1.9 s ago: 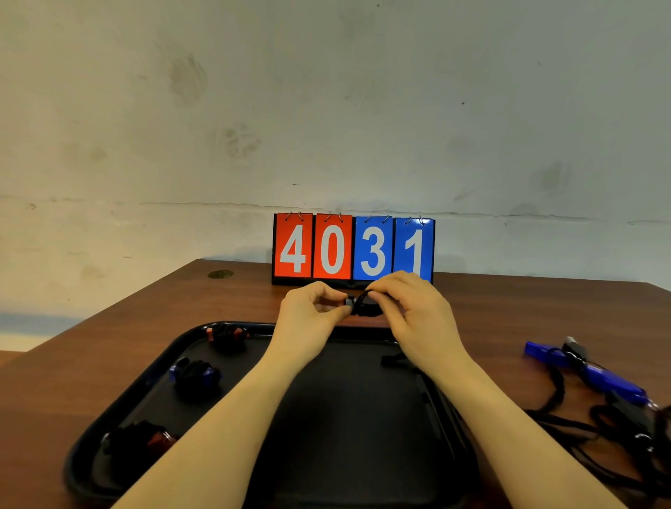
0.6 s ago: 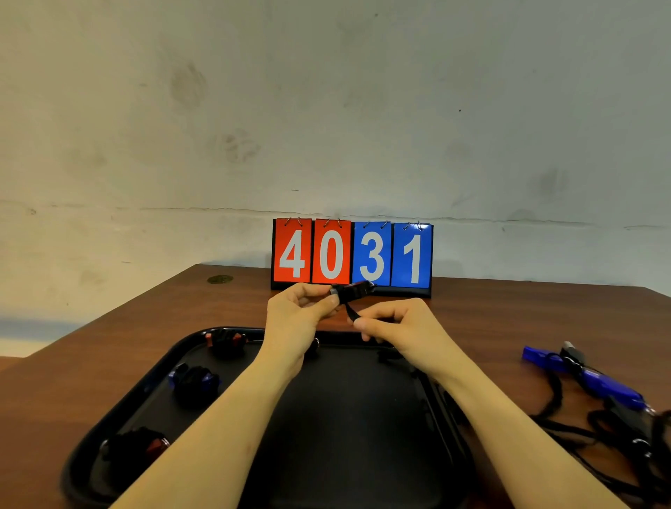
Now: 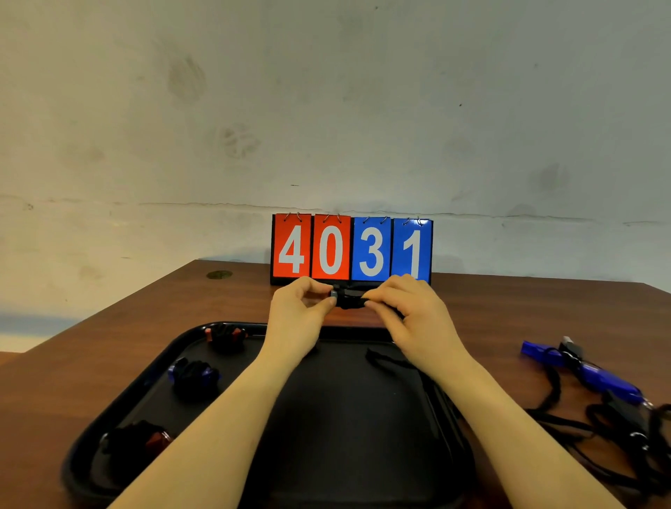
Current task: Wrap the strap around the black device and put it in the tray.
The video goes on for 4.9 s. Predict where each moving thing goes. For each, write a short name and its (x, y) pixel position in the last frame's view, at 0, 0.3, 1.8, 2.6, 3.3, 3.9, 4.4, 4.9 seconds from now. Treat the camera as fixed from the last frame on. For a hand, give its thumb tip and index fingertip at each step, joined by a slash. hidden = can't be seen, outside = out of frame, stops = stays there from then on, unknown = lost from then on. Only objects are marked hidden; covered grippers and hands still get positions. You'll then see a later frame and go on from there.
black whistle with black strap: (350, 299) (363, 311) (353, 289) (372, 303) (375, 295) (349, 285) (356, 295) (371, 305)
left hand: (335, 295)/(333, 287) (346, 306)/(349, 298) (335, 291)/(332, 282) (354, 302)/(355, 291) (355, 299)/(355, 288) (330, 285)/(328, 275) (339, 292)/(339, 283) (352, 301)/(352, 292)
right hand: (367, 300)/(362, 296) (375, 303)/(373, 291) (358, 308)/(352, 313) (380, 291)/(378, 281) (388, 293)/(378, 293) (353, 307)/(347, 311) (373, 296)/(367, 287) (383, 294)/(378, 287)

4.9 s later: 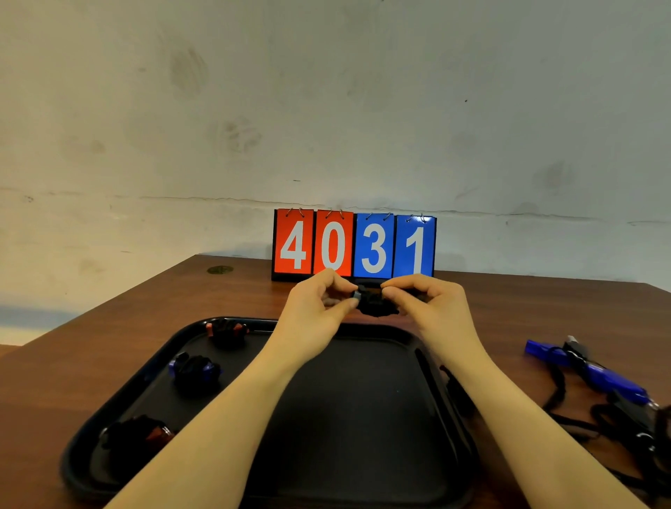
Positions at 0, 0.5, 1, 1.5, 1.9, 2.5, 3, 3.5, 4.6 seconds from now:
black whistle with black strap: (375, 301) (380, 297) (358, 281) (358, 285) (365, 289) (364, 294) (365, 296) (358, 300) (348, 302)
left hand: (356, 297)/(356, 287) (360, 297)/(368, 268) (340, 284)/(340, 262) (344, 287)/(345, 269) (365, 293)/(352, 286) (370, 303)/(369, 268) (373, 304)/(374, 276) (368, 306)/(374, 284) (365, 296)/(369, 292)
right hand: (387, 290)/(383, 283) (391, 289)/(385, 283) (372, 302)/(366, 296) (375, 294)/(374, 288) (379, 297)/(377, 289) (384, 287)/(382, 289) (380, 290)/(382, 285) (382, 302)/(374, 291) (366, 309)/(368, 302)

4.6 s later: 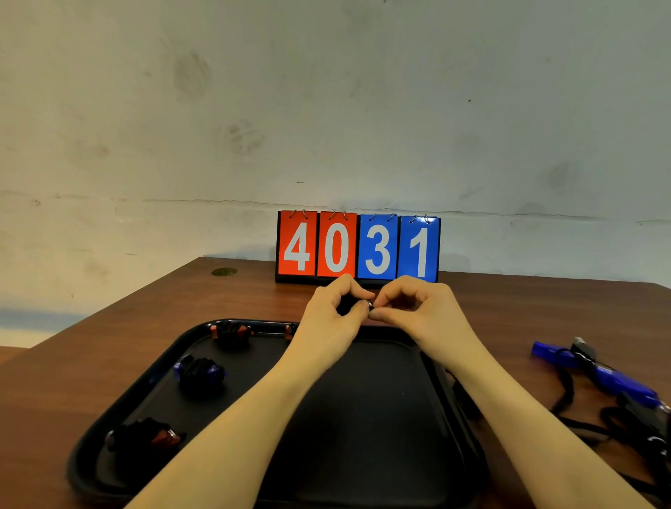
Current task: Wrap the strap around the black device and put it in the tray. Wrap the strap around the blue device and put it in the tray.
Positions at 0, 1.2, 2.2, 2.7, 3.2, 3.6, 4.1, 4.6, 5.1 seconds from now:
black whistle with black strap: (352, 304) (352, 304) (364, 305) (367, 305) (359, 302) (364, 292) (342, 311) (302, 369) (301, 373)
left hand: (370, 298)/(373, 294) (368, 299)/(370, 295) (382, 309)/(379, 290) (377, 310)/(379, 288) (375, 304)/(364, 289) (378, 294)/(367, 276) (351, 313)/(350, 282) (297, 381)/(295, 350) (312, 364)/(304, 325)
right hand: (371, 311)/(373, 304) (376, 306)/(372, 301) (382, 304)/(378, 299) (377, 306)/(385, 302) (376, 297)/(373, 294) (384, 282)/(382, 285) (361, 295)/(359, 296) (317, 363)/(313, 370) (333, 354)/(328, 357)

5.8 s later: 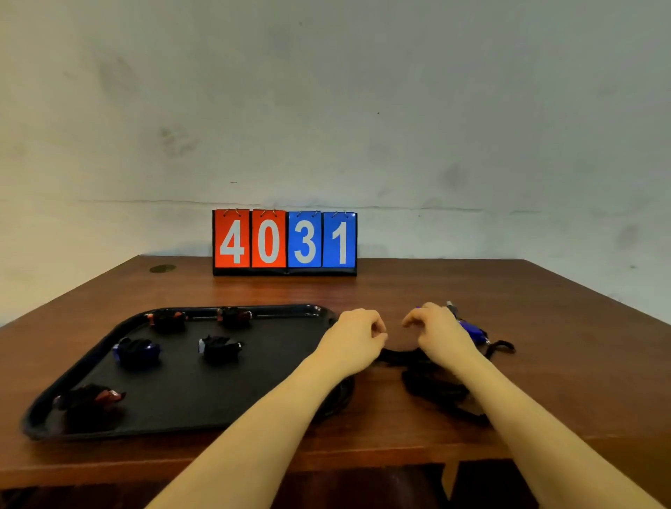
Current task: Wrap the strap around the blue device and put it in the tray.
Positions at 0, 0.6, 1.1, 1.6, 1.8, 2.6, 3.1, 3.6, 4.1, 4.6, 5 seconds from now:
blue whistle with black strap: (473, 333) (473, 333) (414, 331) (356, 330) (361, 340) (334, 276) (295, 263) (282, 269) (293, 278) (298, 278) (301, 270)
left hand: (385, 330)/(385, 330) (392, 317)/(392, 319) (319, 285)/(323, 285) (315, 292)/(316, 270) (315, 297)/(320, 284) (332, 294)/(323, 266) (292, 268)/(288, 236) (281, 269)/(267, 249) (275, 278)/(277, 265) (275, 282)/(278, 273) (280, 275)/(282, 270)
right hand: (424, 331)/(401, 323) (410, 328)/(405, 323) (368, 314)/(369, 312) (343, 287)/(341, 289) (344, 309)/(336, 294) (328, 266)/(328, 266) (303, 260)/(300, 255) (301, 270)/(296, 279) (325, 268)/(314, 266) (339, 262)/(339, 253) (300, 281)/(309, 285)

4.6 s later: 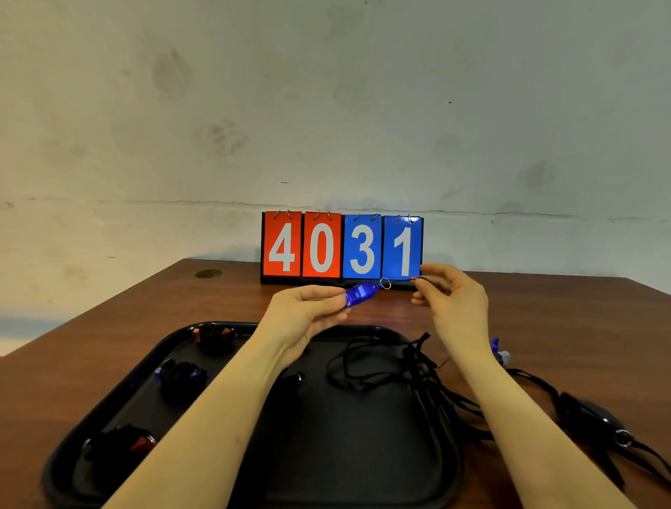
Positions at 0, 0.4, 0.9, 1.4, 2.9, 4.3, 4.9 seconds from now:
blue whistle with black strap: (362, 293) (367, 284) (353, 296) (376, 319) (353, 288) (371, 287) (355, 293)
left hand: (344, 300)/(347, 289) (352, 293)/(353, 286) (344, 295)/(345, 286) (359, 316)/(365, 297) (342, 293)/(345, 274) (347, 295)/(351, 277) (337, 292)/(342, 278)
right hand: (421, 278)/(419, 266) (371, 300)/(382, 305) (350, 309)/(343, 302) (366, 298)/(361, 288) (370, 289)/(363, 290) (373, 302)/(366, 306) (367, 300)/(361, 301)

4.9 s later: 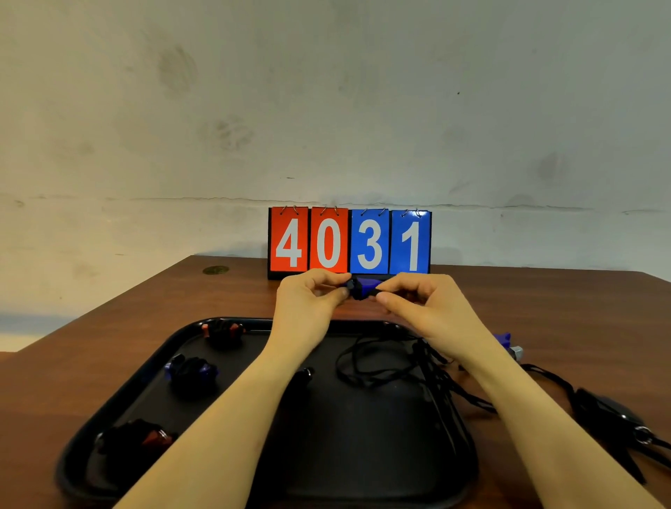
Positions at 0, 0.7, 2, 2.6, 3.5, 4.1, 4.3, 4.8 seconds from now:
blue whistle with black strap: (364, 288) (395, 312) (367, 302) (390, 308) (353, 282) (379, 294) (380, 300) (384, 291)
left hand: (345, 287)/(350, 273) (367, 306)/(381, 292) (349, 299)/(356, 289) (364, 305)/(376, 291) (336, 281)/(338, 272) (358, 297)/(366, 284) (357, 300)/(368, 287) (360, 294)/(366, 280)
right hand: (377, 294)/(370, 296) (395, 284)/(390, 276) (383, 288)/(375, 284) (395, 287)/(390, 280) (373, 299)/(366, 294) (392, 280)/(388, 273) (390, 285)/(385, 280) (397, 278)/(391, 266)

